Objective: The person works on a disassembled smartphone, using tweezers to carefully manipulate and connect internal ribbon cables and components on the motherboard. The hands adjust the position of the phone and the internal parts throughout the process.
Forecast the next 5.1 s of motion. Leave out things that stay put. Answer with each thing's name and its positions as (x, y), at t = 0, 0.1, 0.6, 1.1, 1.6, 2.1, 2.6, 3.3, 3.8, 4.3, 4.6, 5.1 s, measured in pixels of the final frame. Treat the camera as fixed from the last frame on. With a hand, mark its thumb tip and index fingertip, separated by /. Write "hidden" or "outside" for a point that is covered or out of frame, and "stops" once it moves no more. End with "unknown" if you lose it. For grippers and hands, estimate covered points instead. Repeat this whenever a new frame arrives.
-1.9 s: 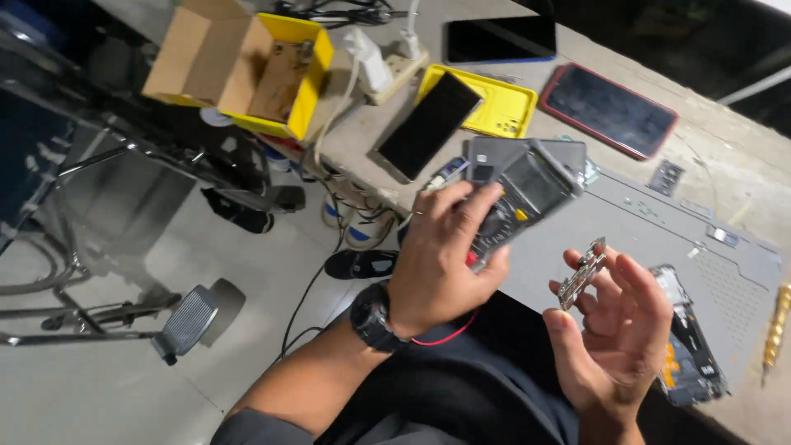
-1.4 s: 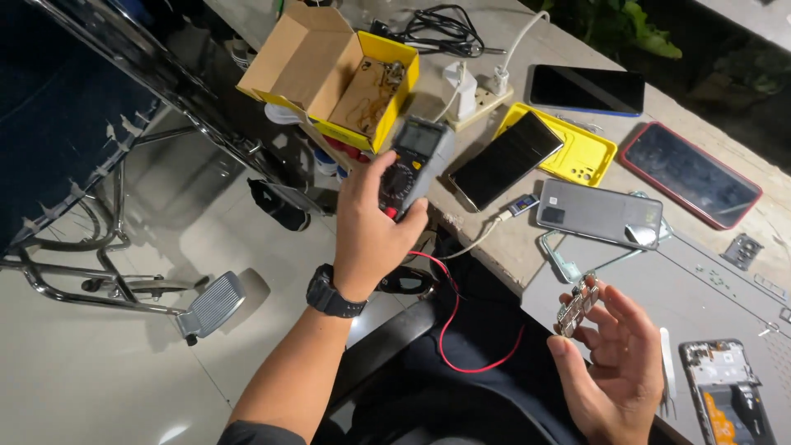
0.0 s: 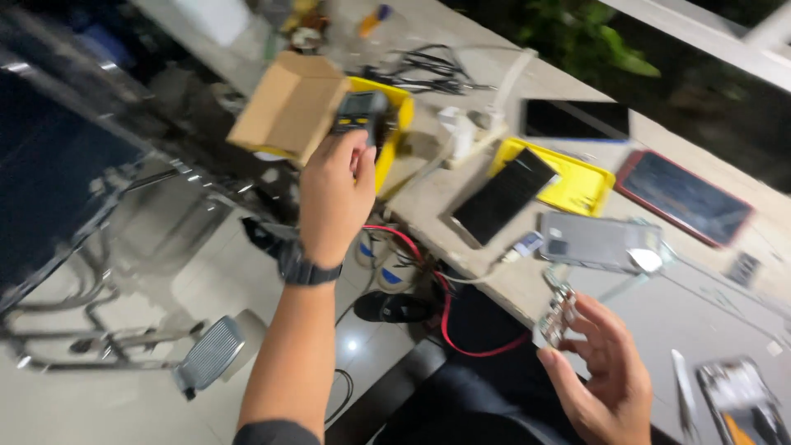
gray digital multimeter with red lead: (358, 122) (453, 149) stops
phone motherboard: (555, 316) (569, 319) (739, 385) outside (778, 434) (770, 433) (784, 435) outside outside (776, 433) (755, 431) (756, 423)
opened smartphone chassis with battery: (744, 405) (744, 405) (744, 405) (744, 405) (744, 405) (744, 405) (744, 405) (748, 420) (682, 409) (655, 392) (653, 391) (663, 378)
metal tweezers: (686, 396) (686, 396) (686, 396) (665, 355) (638, 343) (610, 322) stops
left hand: (367, 153)/(368, 144) (418, 203)/(421, 188) (601, 385)/(604, 373) (676, 406)/(671, 406) (645, 348)/(654, 351) outside/(709, 435) (711, 444)/(690, 406) (746, 430)/(777, 407) (692, 388)/(724, 386) (669, 373)/(713, 383) (669, 373)/(706, 380) (681, 357)/(716, 370)
right hand: (544, 355)/(577, 305) (555, 355)/(589, 308) (710, 407)/(779, 381) (754, 438)/outside outside outside outside outside outside (730, 441)/outside (709, 436)/outside (713, 428)/outside

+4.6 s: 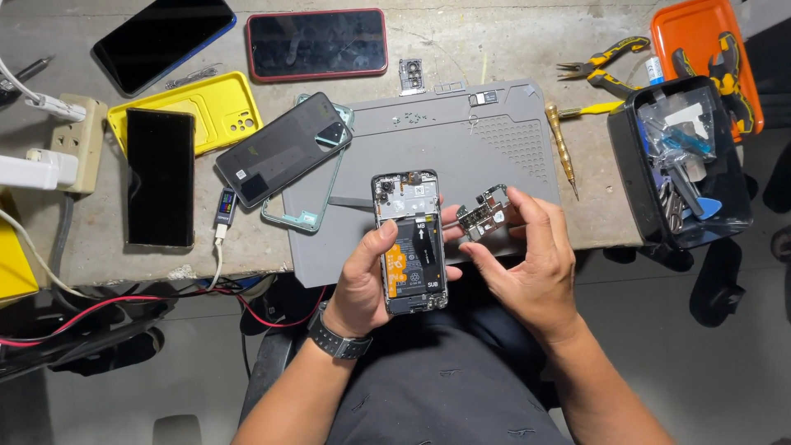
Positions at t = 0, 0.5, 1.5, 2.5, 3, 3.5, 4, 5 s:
phone motherboard: (483, 213) (486, 202) (479, 206) (473, 202) (494, 185) (489, 186) (491, 184) (441, 193)
opened smartphone chassis with battery: (410, 242) (412, 224) (410, 224) (413, 229) (416, 233) (421, 235) (430, 234) (437, 238)
left hand: (393, 229)/(438, 199) (396, 205)/(440, 184) (386, 206)/(434, 180) (391, 207)/(435, 182) (395, 204)/(443, 197) (407, 208)/(454, 226) (431, 207)/(449, 207) (441, 214)/(456, 209)
right hand: (464, 242)/(513, 189) (468, 229)/(511, 171) (481, 225)/(509, 184) (463, 226)/(492, 172) (475, 215)/(515, 155) (476, 214)/(508, 155) (487, 209)/(510, 158) (464, 219)/(455, 175)

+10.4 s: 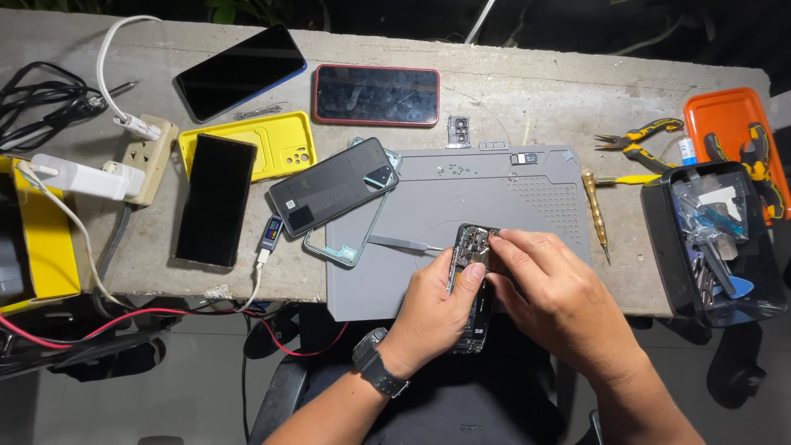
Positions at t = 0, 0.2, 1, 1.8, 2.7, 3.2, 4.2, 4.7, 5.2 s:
left hand: (477, 264)/(485, 262) (479, 264)/(482, 270) (478, 265)/(488, 258) (481, 266)/(488, 263) (463, 247)/(481, 267) (460, 268)/(477, 257) (465, 258)/(478, 250) (459, 260)/(471, 247) (465, 262)/(476, 252)
right hand: (494, 274)/(494, 241) (499, 268)/(494, 239) (493, 271)/(493, 239) (502, 268)/(496, 241) (529, 258)/(524, 239) (495, 279)/(501, 269) (493, 309)/(490, 301) (495, 265)/(496, 261) (501, 269)/(504, 265)

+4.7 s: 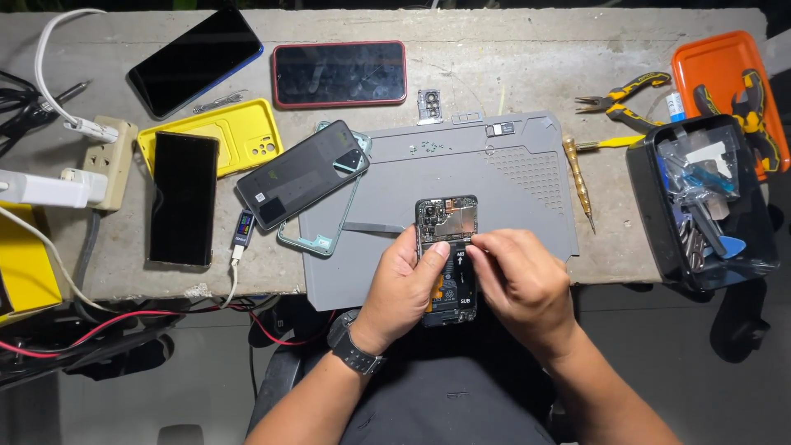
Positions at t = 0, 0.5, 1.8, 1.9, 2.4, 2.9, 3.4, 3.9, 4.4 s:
phone motherboard: (447, 219) (447, 219) (447, 219) (447, 219) (447, 219) (461, 246) (482, 232) stops
opened smartphone chassis with battery: (447, 261) (451, 266) (451, 266) (451, 267) (452, 275) (455, 280) (454, 283) (448, 289) (315, 302)
left hand: (439, 241)/(451, 226) (444, 243)/(455, 231) (447, 250)/(455, 227) (444, 250)/(453, 228) (460, 241)/(469, 248) (458, 250)/(466, 251) (465, 244)/(471, 249) (462, 249)/(468, 248) (307, 265)/(318, 243)
right hand: (473, 245)/(473, 241) (481, 247)/(485, 243) (476, 253)/(481, 246) (477, 253)/(483, 247) (524, 237)/(519, 232) (480, 242)/(480, 224) (509, 234)/(485, 229) (504, 242)/(495, 225) (431, 237)/(428, 228)

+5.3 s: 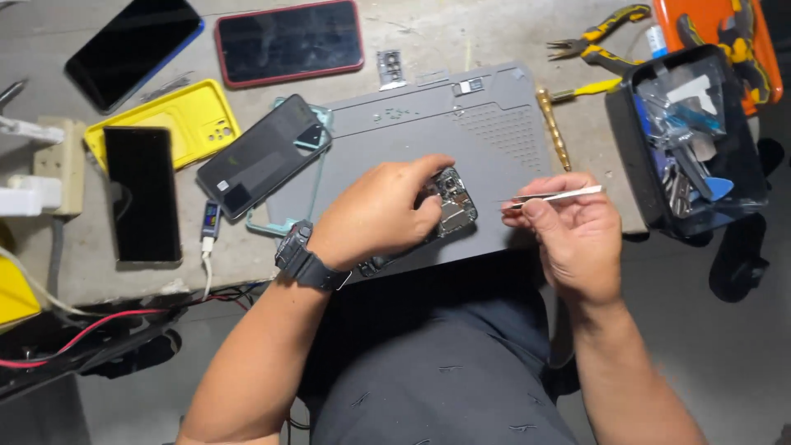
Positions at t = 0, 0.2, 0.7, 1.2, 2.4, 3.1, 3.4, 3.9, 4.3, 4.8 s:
opened smartphone chassis with battery: (420, 220) (442, 207) (433, 213) (433, 218) stops
metal tweezers: (552, 197) (547, 212) (534, 226) (539, 226) (544, 221) hidden hidden hidden hidden hidden
left hand: (433, 199)/(448, 163) (437, 196)/(448, 161) (463, 244)/(455, 163) (448, 241)/(453, 167) (445, 236)/(449, 225) (450, 239)/(439, 189) (455, 247)/(429, 170) stops
right hand: (529, 199)/(542, 188) (526, 214)/(545, 199) (510, 228)/(529, 225) (518, 226)/(540, 221) (526, 224)/(534, 214) (462, 223)/(469, 190) (461, 219)/(467, 191) (459, 216)/(468, 187) (460, 216)/(470, 185) (457, 217)/(461, 185)

